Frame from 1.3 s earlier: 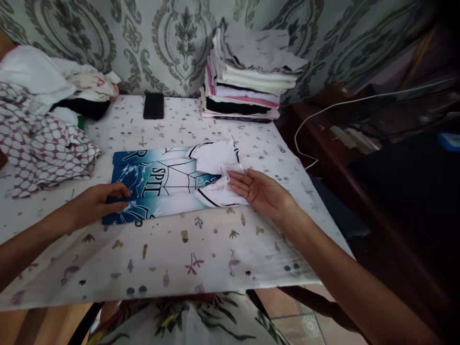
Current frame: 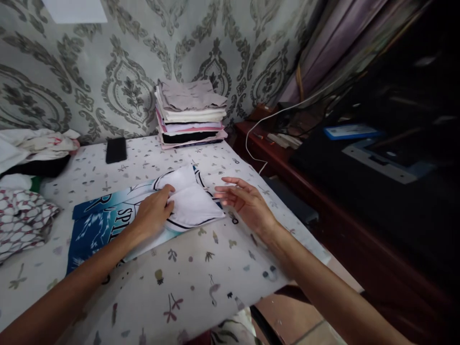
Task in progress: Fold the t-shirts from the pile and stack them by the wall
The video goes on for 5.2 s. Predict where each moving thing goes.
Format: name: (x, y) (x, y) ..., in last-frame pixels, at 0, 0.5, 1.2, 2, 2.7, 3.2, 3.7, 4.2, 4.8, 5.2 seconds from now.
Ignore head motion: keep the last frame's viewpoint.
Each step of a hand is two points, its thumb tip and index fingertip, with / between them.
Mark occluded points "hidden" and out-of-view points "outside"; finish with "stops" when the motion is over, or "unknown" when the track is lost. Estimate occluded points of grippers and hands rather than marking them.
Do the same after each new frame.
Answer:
blue and white spider-web t-shirt: (142, 206) (141, 219) (149, 216) (145, 216) (144, 216) (122, 222) (119, 226) (107, 233) (115, 234) (108, 236)
left hand: (171, 201)/(174, 192) (192, 214)/(193, 194) (112, 233)/(109, 211) unknown
right hand: (227, 186)/(223, 180) (180, 211)/(179, 189) (181, 216)/(179, 194) (200, 191)/(206, 190) (177, 186)/(172, 178) (137, 196)/(129, 178) (86, 231)/(95, 199) (66, 234)/(93, 205) (110, 208)/(116, 190) (106, 227)/(111, 203)

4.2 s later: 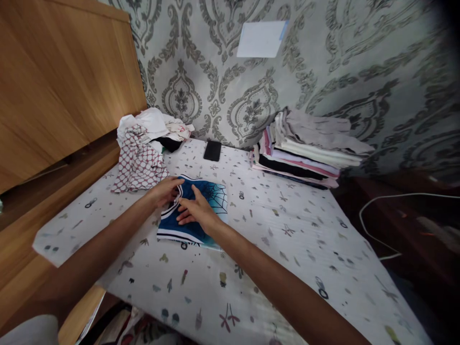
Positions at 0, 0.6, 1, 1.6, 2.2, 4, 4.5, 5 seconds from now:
blue and white spider-web t-shirt: (195, 213) (195, 216) (196, 215) (198, 213) (196, 214) (328, 125) (343, 127) (339, 125)
left hand: (184, 180)/(183, 180) (192, 192)/(195, 181) (193, 198)/(197, 186) (237, 199)/(244, 192) (216, 190)/(212, 185) (319, 102)/(310, 106) (287, 139)/(291, 132) (189, 131)/(186, 126)
right hand: (180, 197)/(193, 185) (202, 194)/(208, 182) (198, 208)/(204, 191) (183, 262)/(187, 227) (219, 228)/(227, 223) unknown

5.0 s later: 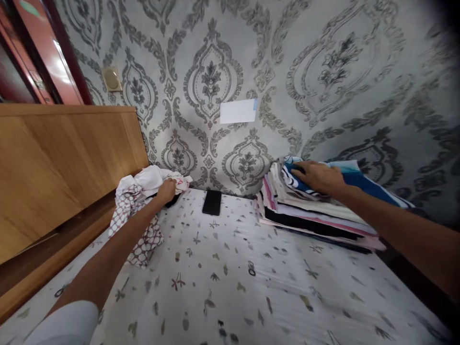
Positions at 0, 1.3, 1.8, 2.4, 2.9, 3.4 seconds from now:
blue and white spider-web t-shirt: (341, 180) (333, 183) stops
white t-shirt with colorful doodles: (178, 182) (231, 220) (255, 304) (256, 311) (271, 325) outside
red and white checked garment: (135, 222) (135, 222) (128, 202) (153, 163) (149, 171) (149, 171)
left hand: (183, 187)/(181, 181) (184, 190)/(188, 184) (123, 191)/(124, 189) (152, 175)/(154, 169) (193, 259)/(190, 260) (165, 217)/(159, 217)
right hand: (296, 160)/(295, 164) (252, 240)/(244, 234) (298, 323)/(289, 321) outside/(323, 329) outside (444, 342)/outside

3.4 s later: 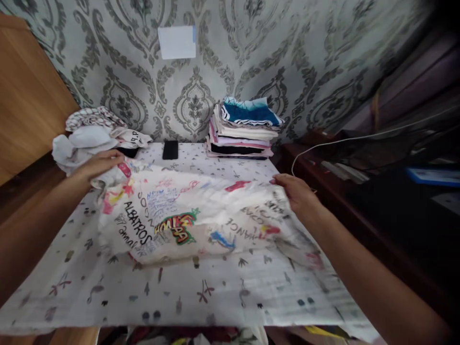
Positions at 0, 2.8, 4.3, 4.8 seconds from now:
white t-shirt with colorful doodles: (198, 216) (214, 200) (208, 229) (198, 226)
left hand: (127, 156)/(122, 159) (91, 161)/(101, 161) (217, 143)/(214, 138) (171, 172)/(165, 168)
right hand: (276, 169)/(271, 182) (332, 224)/(323, 225) unknown

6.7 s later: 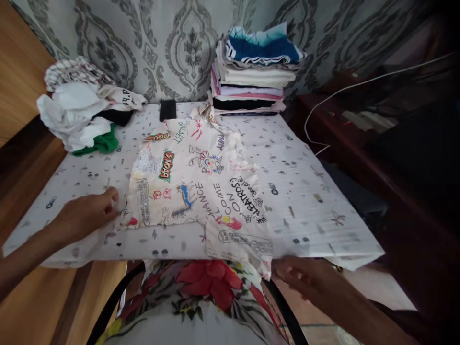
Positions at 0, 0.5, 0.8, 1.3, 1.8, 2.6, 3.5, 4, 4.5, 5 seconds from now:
white t-shirt with colorful doodles: (198, 182) (197, 182) (196, 188) (193, 175) (198, 178) (193, 182) (190, 179) stops
left hand: (120, 211)/(115, 207) (212, 258)/(211, 250) (212, 258)/(210, 261) (153, 137)/(153, 133) (158, 126)/(154, 119) (136, 134)/(134, 139) (144, 166)/(148, 157) (138, 171)/(135, 162) (142, 171)/(138, 169) (144, 157)/(140, 157)
right hand: (271, 265)/(289, 282) (244, 252)/(233, 254) (252, 269)/(253, 282) (216, 205)/(207, 206) (207, 108)/(200, 104) (192, 115)/(184, 117) (148, 128)/(142, 123) (139, 123)/(134, 121) (135, 160)/(142, 153) (145, 155)/(145, 147)

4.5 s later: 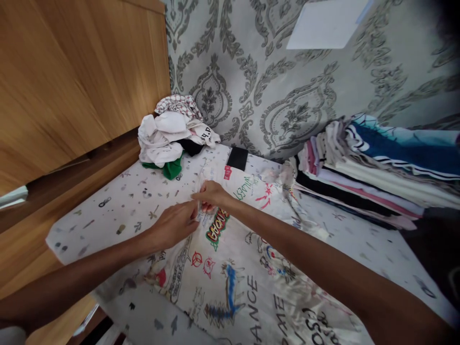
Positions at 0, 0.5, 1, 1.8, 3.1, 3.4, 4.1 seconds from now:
white t-shirt with colorful doodles: (241, 259) (241, 262) (241, 263) (247, 261) (249, 256) (248, 263) (244, 271)
left hand: (194, 223)/(191, 220) (202, 207)/(196, 200) (203, 211)/(205, 199) (201, 203)/(194, 194) (220, 214)/(223, 195) (213, 190)/(213, 175) (284, 223)/(287, 218)
right hand: (189, 199)/(200, 197) (201, 199)/(205, 193) (195, 191)/(200, 193) (196, 197)/(202, 191) outside/(131, 323) outside/(130, 331) (327, 241)/(313, 229)

